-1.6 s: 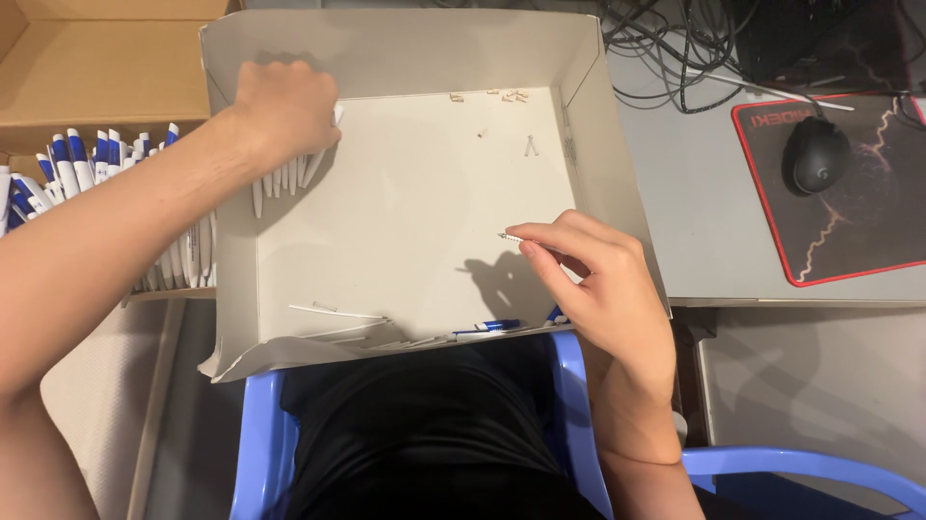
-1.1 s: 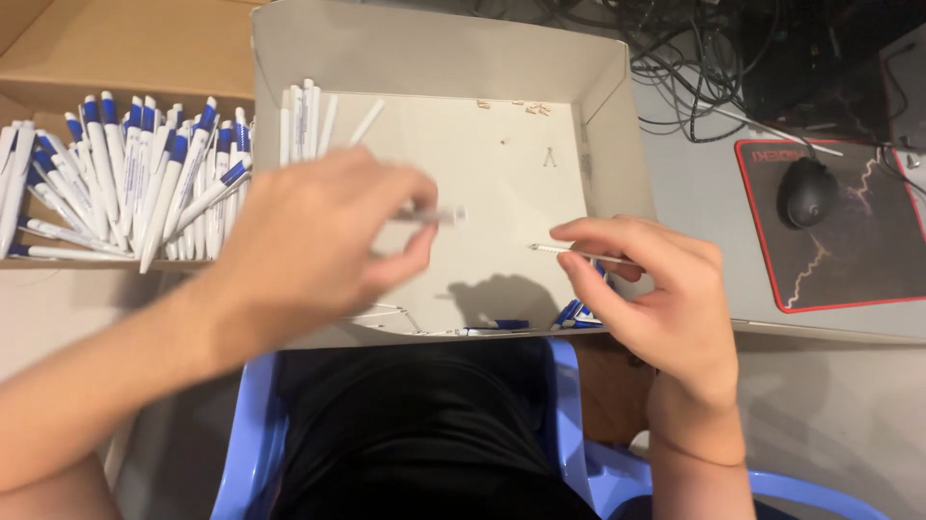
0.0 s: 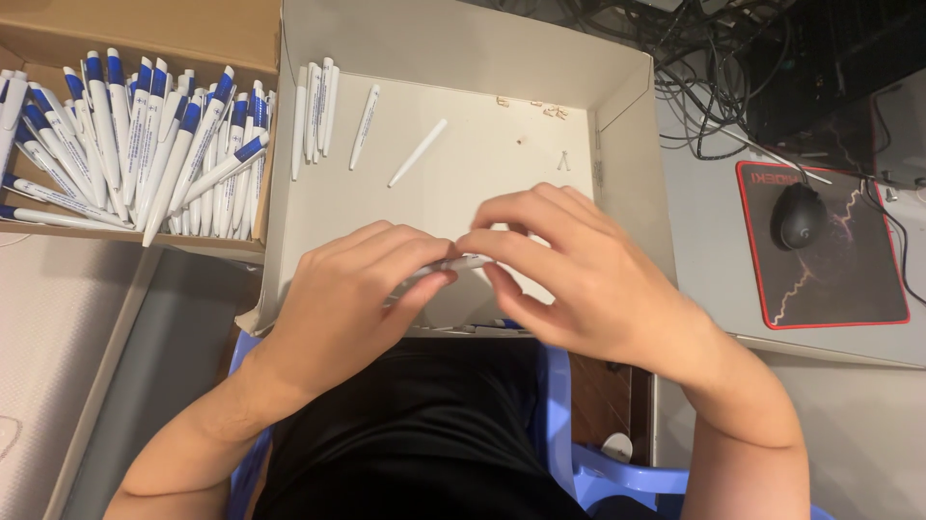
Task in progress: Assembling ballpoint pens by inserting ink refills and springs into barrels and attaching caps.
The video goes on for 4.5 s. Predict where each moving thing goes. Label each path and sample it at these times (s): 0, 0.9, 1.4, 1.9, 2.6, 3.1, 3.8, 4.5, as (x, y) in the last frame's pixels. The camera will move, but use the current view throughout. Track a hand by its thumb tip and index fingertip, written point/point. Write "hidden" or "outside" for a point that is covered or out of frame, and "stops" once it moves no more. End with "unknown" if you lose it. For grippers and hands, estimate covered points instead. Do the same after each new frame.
white pen barrel: (438, 269) (357, 195) (365, 182) (369, 175) (374, 169) (378, 182) (352, 190) (365, 203)
left hand: (446, 273)/(446, 262) (353, 224)/(353, 185) (358, 207)/(358, 183) (363, 201)/(360, 174) (369, 184)/(369, 161) (372, 197)/(371, 176) (339, 204)/(352, 181) (367, 220)/(372, 192)
right hand: (488, 259)/(463, 243) (508, 229)/(501, 211) (492, 227)/(473, 199) (567, 372)/(563, 410) (526, 214)/(502, 203) (595, 229)/(596, 238) (591, 164)/(590, 160) (541, 136)/(539, 146)

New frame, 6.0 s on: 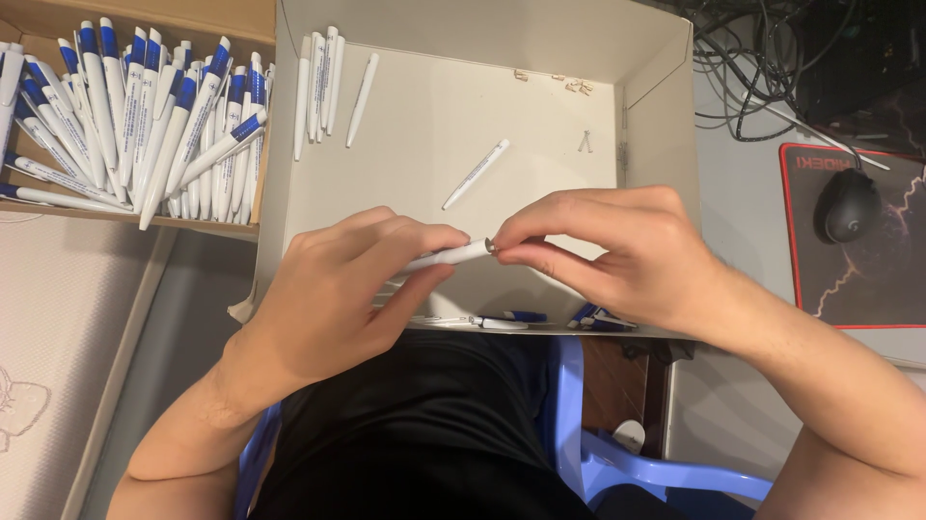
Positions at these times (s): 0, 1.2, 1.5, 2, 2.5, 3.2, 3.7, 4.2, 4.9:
white pen barrel: (441, 257) (422, 255) (392, 241) (387, 242) (420, 240) (462, 240) (459, 238) stops
small beige click mechanism piece: (492, 246) (468, 239) (431, 221) (424, 216) (467, 220) (512, 233) hidden hidden hidden
blue and white pen cap with clip: (626, 264) (626, 264) (626, 264) (613, 259) (592, 184) (595, 214) (578, 224) stops
left hand: (445, 265)/(459, 244) (421, 270)/(435, 241) (397, 255)/(407, 223) (391, 256)/(398, 222) (426, 254)/(440, 219) (453, 252)/(482, 229) (452, 253)/(476, 230) (449, 249)/(477, 223) (448, 244)/(475, 220)
right hand: (508, 259)/(502, 248) (568, 214)/(589, 217) (664, 229)/(638, 252) (640, 231)/(625, 239) (590, 195)/(573, 175) (579, 221)/(581, 198) (566, 232)/(562, 211) (565, 231)/(565, 212) (575, 229)/(572, 207)

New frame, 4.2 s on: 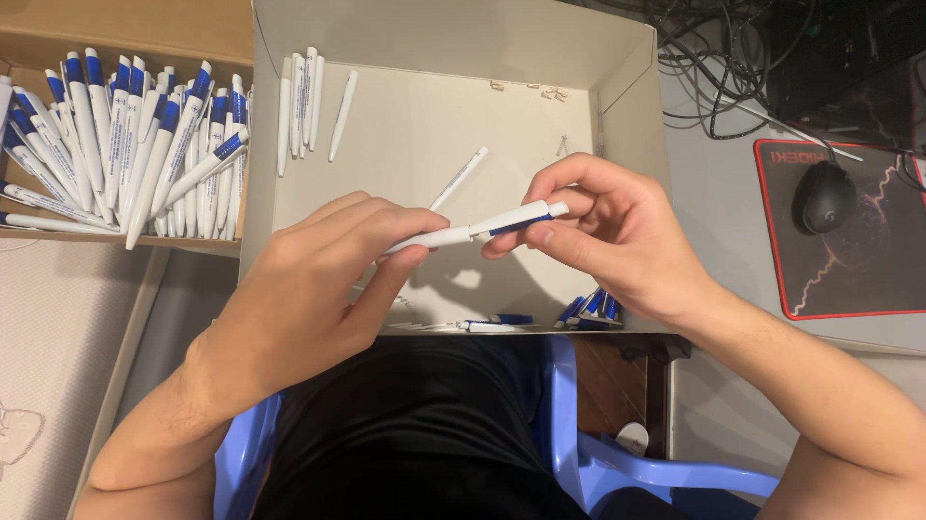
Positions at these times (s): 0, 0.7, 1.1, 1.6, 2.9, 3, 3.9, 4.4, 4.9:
white pen barrel: (425, 240) (424, 237) (429, 235) (436, 233) (472, 219) (470, 218) (491, 232) (487, 229) (494, 242)
blue and white pen cap with clip: (519, 220) (523, 215) (517, 219) (502, 230) (528, 223) (528, 221) (520, 229) (521, 230) (523, 240)
left hand: (417, 252)/(443, 227) (416, 248)/(441, 224) (419, 249)/(442, 221) (425, 253)/(438, 229) (497, 225)/(483, 209) (500, 228)/(483, 210) (503, 257)/(490, 212) (469, 224)/(474, 212) (495, 248)/(466, 234)
right hand: (530, 231)/(529, 212) (539, 228)/(535, 208) (528, 232)/(530, 214) (511, 246)/(518, 240) (540, 220)/(535, 261) (542, 215)/(541, 266) (537, 226)/(526, 258) (525, 244)/(523, 221) (540, 226)/(550, 280)

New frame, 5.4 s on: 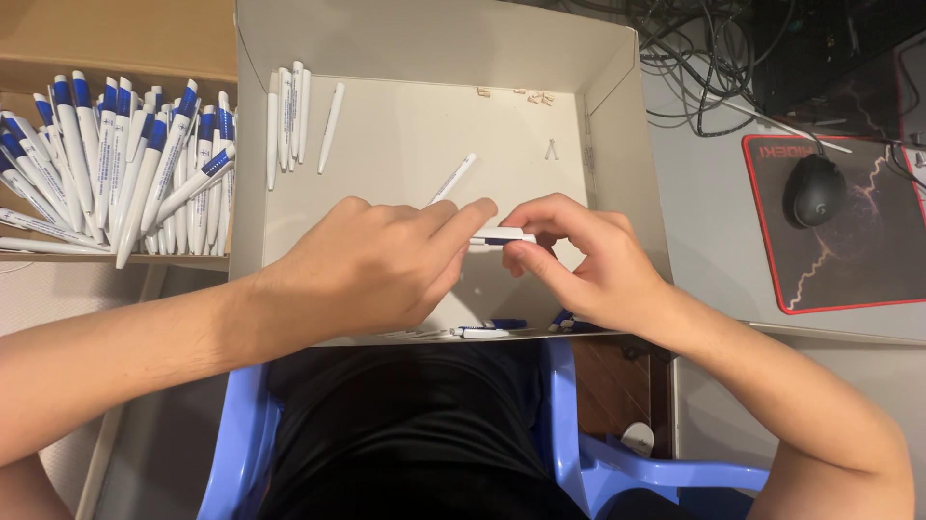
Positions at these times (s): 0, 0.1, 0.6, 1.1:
left hand: (449, 241)/(477, 207) (450, 242)/(474, 219) (470, 245)/(465, 237) (487, 266)/(479, 228)
right hand: (512, 245)/(507, 234) (516, 246)/(509, 237) (533, 230)/(535, 283) (522, 244)/(518, 260)

